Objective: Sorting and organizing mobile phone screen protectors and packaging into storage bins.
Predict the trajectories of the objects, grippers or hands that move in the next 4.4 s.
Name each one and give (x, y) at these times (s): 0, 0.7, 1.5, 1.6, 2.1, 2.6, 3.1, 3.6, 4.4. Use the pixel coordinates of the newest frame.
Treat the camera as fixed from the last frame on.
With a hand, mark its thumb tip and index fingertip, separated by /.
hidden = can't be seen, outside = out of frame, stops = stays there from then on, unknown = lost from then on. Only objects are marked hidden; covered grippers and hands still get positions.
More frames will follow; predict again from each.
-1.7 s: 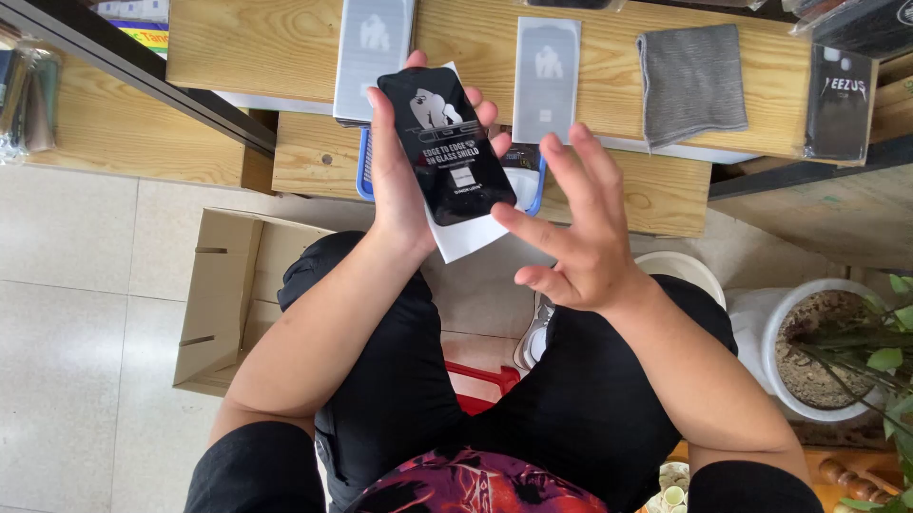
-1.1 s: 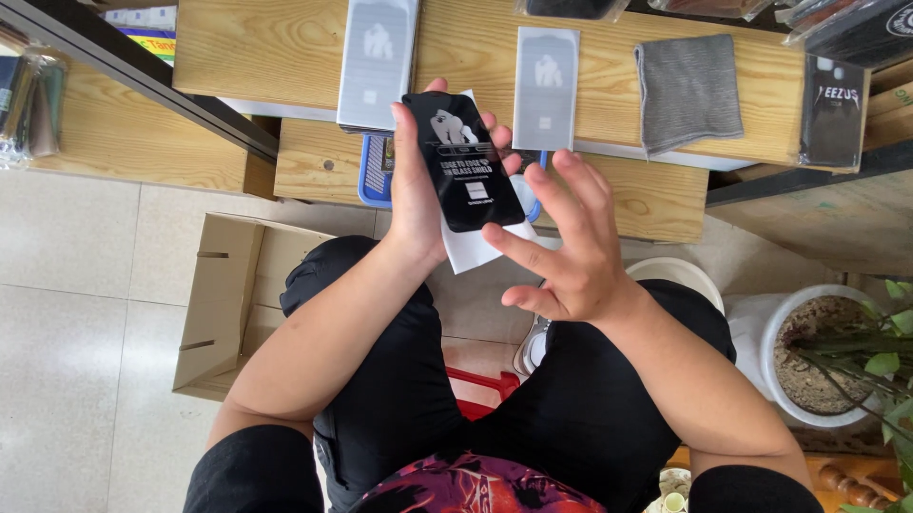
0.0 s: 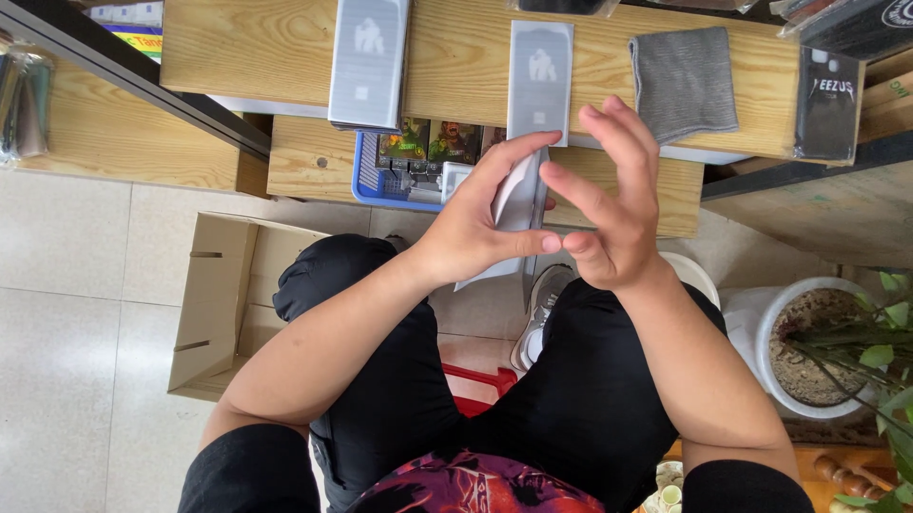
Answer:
black glass screen protector: (539, 207) (575, 184) (614, 181) (614, 183) (611, 182) (610, 180) (607, 187) (567, 166) (559, 173)
white translucent sleeve: (511, 207) (500, 181) (498, 184) stops
left hand: (562, 241)/(555, 138) (499, 144)/(522, 135) (503, 148)/(497, 167) (505, 154)/(497, 173) (502, 159)/(492, 177) (504, 160)/(485, 183) (505, 161)/(491, 182) (504, 161)/(490, 180) (500, 156)/(488, 174)
right hand: (583, 245)/(544, 170) (622, 148)/(561, 113) (698, 158)/(565, 154) (697, 156)/(571, 150) (691, 153)/(567, 138) (688, 144)/(584, 126) (673, 172)/(593, 106) (538, 207)/(603, 111) (520, 201)/(589, 126)

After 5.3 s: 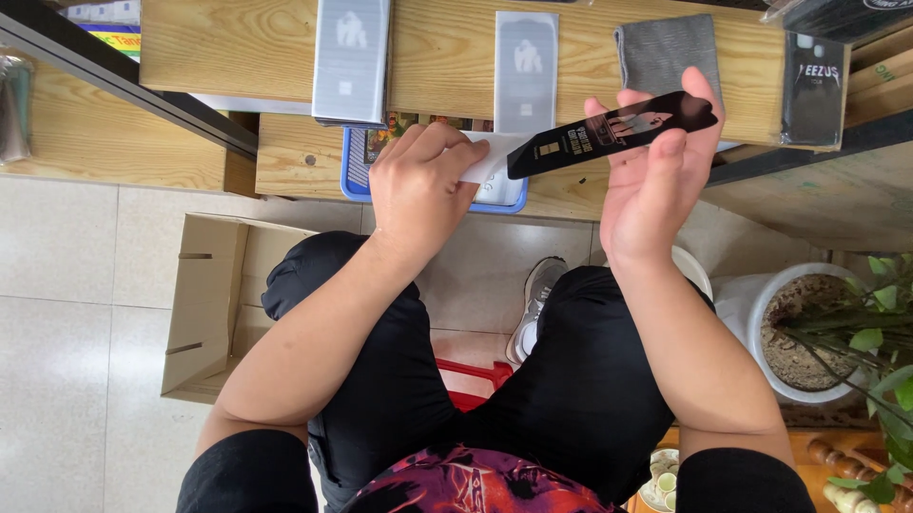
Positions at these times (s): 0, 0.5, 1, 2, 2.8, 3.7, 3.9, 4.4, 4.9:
black glass screen protector: (611, 134) (529, 142) (500, 209) (479, 189) (521, 197) (495, 236) (492, 230) (453, 175) (474, 131)
white translucent sleeve: (492, 160) (498, 182) (500, 209) (479, 186) (521, 195) (495, 235) (492, 228) (453, 174) (474, 128)
left hand: (457, 163)/(482, 147) (511, 178)/(503, 177) (523, 184)/(518, 188) (464, 128)/(473, 151) (512, 167)/(496, 175) (511, 172)/(502, 197) (494, 153)/(497, 188) (405, 82)/(401, 141) (420, 84)/(431, 107)
right hand: (671, 133)/(687, 79) (534, 180)/(564, 114) (525, 185)/(533, 145) (478, 251)/(464, 238) (535, 173)/(518, 209) (519, 170)/(527, 187) (532, 160)/(532, 179) (475, 227)/(488, 253) (497, 204)/(493, 225)

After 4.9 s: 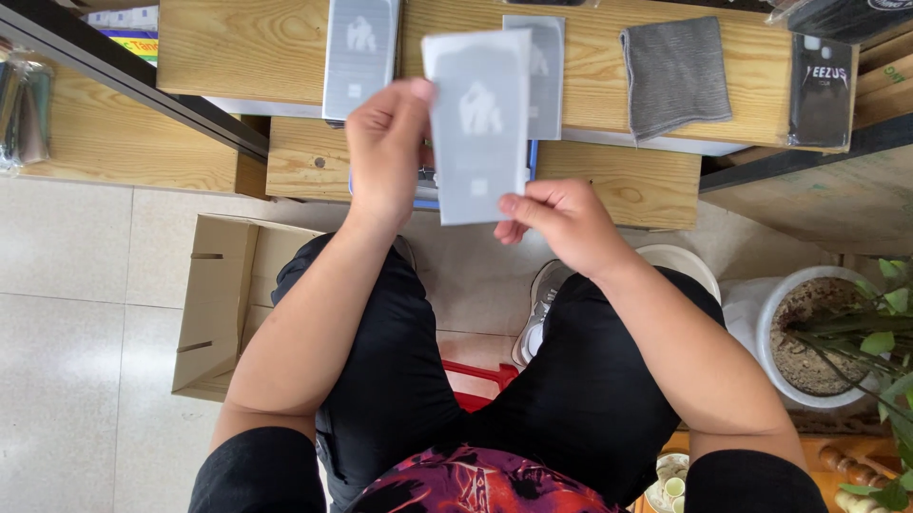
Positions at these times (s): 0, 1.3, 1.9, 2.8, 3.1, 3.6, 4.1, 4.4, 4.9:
black glass screen protector: (479, 131) (525, 160) (354, 52) (364, 34) (357, 57) stops
white translucent sleeve: (479, 128) (525, 160) (354, 52) (364, 34) (357, 57) stops
black glass screen protector: (542, 77) (542, 77) (542, 77) (534, 96) (520, 165) (390, 263) hidden hidden hidden
white translucent sleeve: (542, 77) (542, 77) (542, 77) (534, 96) (520, 165) (390, 263) hidden hidden hidden
left hand: (426, 86)/(437, 109) (502, 176)/(512, 157) (333, 67)/(305, 23) (398, 76)/(344, 45) (435, 54)/(431, 63) (438, 115)/(538, 131) (482, 115)/(562, 137) (495, 116)/(554, 147) (498, 113)/(561, 143)
right hand: (502, 204)/(498, 225) (607, 102)/(595, 118) (503, 159)/(500, 92) (540, 132)/(521, 112) (547, 152)/(526, 140) (514, 229)/(522, 207) (487, 211)/(496, 242) (502, 200)/(494, 218) (490, 205)/(483, 222)

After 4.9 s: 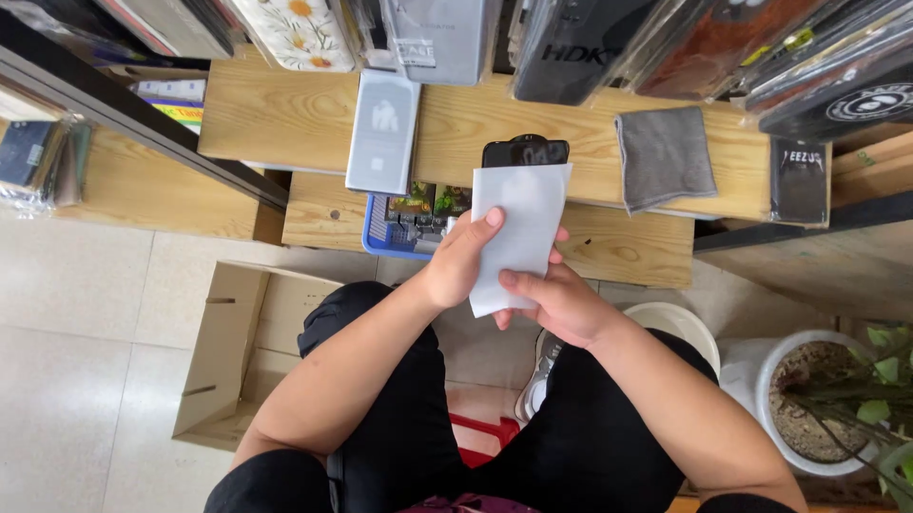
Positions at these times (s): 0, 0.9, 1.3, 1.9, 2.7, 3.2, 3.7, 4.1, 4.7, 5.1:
black glass screen protector: (519, 207) (505, 175) (573, 235) (614, 229) (552, 257) (531, 289) (510, 265) (508, 270) (491, 252) (470, 241)
white translucent sleeve: (516, 238) (507, 237) (550, 303) (569, 328) (531, 346) (503, 291) (474, 273) (474, 272) (484, 250) (465, 237)
left hand: (509, 201)/(562, 224) (505, 196)/(546, 206) (545, 264)/(562, 280) (556, 284)/(592, 305) (517, 217)/(595, 260) (507, 212)/(578, 262) (477, 189)/(557, 223) (476, 207)/(550, 214) (453, 190)/(524, 201) (429, 173)/(515, 201)
right hand: (497, 271)/(490, 286) (492, 282)/(493, 294) (623, 212)/(547, 162) (691, 175)/(601, 154) (633, 170)/(571, 154) (623, 198)/(561, 174) (588, 235)/(552, 173) (568, 247)/(540, 185) (512, 325)/(471, 261) (491, 380)/(440, 320)

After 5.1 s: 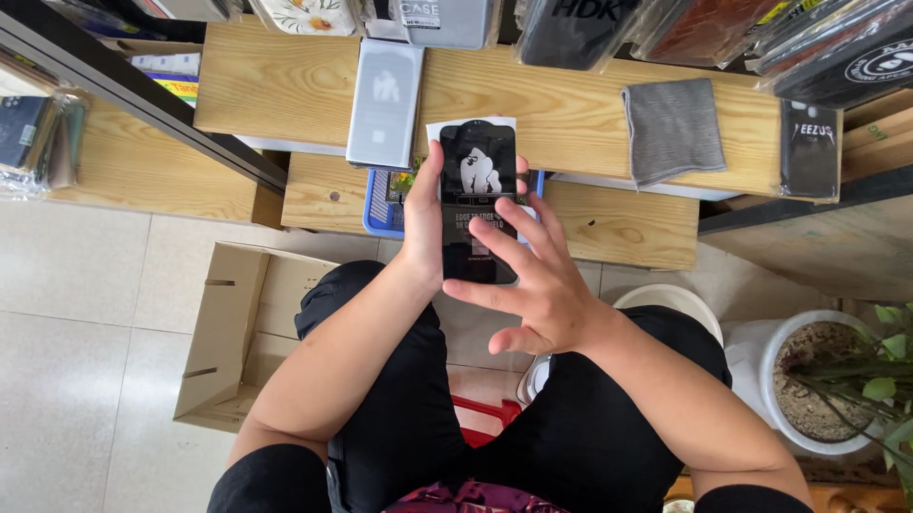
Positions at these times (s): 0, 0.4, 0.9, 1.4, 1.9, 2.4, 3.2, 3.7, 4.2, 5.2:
black glass screen protector: (478, 201) (516, 239) (506, 219) (500, 218) (525, 249) (491, 210) (525, 252) (525, 243) (514, 227) (448, 163)
white translucent sleeve: (472, 197) (507, 236) (499, 219) (494, 219) (513, 245) (486, 213) (509, 250) (506, 239) (504, 229) (466, 234)
left hand: (433, 138)/(522, 168) (485, 176)/(542, 196) (470, 162)/(536, 181) (465, 158)/(542, 166) (502, 187)/(566, 217) (452, 149)/(531, 180) (505, 188)/(561, 228) (506, 185)/(559, 200) (484, 153)/(550, 186) (391, 120)/(410, 84)
right hand: (498, 349)/(445, 290) (551, 258)/(504, 204) (561, 242)/(535, 169) (517, 293)/(465, 245) (580, 229)/(537, 164) (500, 344)/(454, 275) (540, 257)/(513, 177) (547, 233)/(537, 148) (548, 223)/(551, 137) (526, 324)/(489, 252)

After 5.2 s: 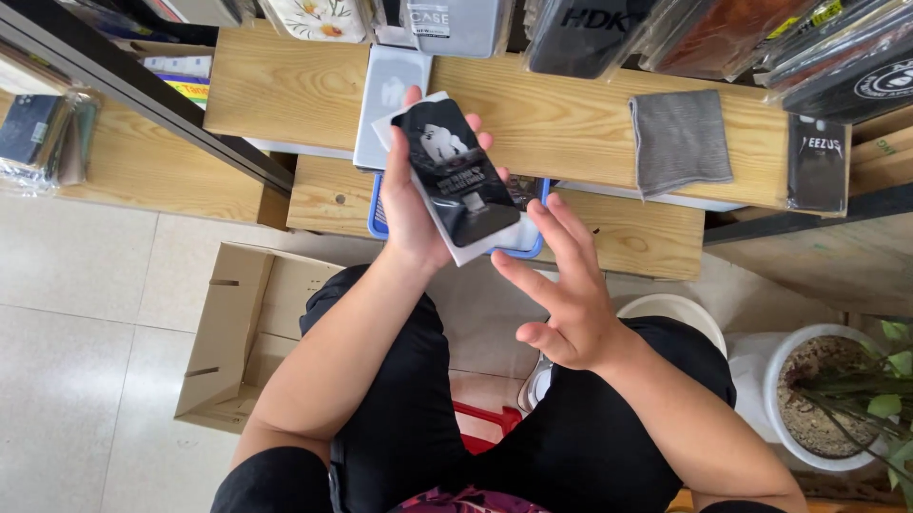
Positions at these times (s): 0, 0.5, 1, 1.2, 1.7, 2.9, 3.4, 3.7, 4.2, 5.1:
black glass screen protector: (455, 171) (469, 187) (462, 186) (471, 187) (496, 201) (555, 257) (620, 223) (620, 229) (620, 227) (561, 251)
white translucent sleeve: (471, 242) (481, 260) (481, 258) (480, 260) (470, 220) (544, 215) (516, 213) (516, 215) (518, 222) (511, 201)
left hand: (398, 127)/(418, 91) (404, 137)/(441, 104) (398, 134)/(446, 102) (411, 137)/(451, 109) (460, 152)/(472, 117) (581, 275)/(544, 152) (507, 185)/(524, 214) (509, 187)/(506, 209) (518, 193)/(508, 207) (517, 197)/(530, 176)
right hand: (531, 336)/(494, 261) (543, 316)/(512, 250) (533, 322)/(520, 242) (523, 331)/(506, 254) (519, 352)/(489, 282) (564, 230)/(569, 165) (696, 185)/(590, 167) (703, 203)/(609, 151) (696, 205)/(609, 150) (607, 225)/(553, 188)

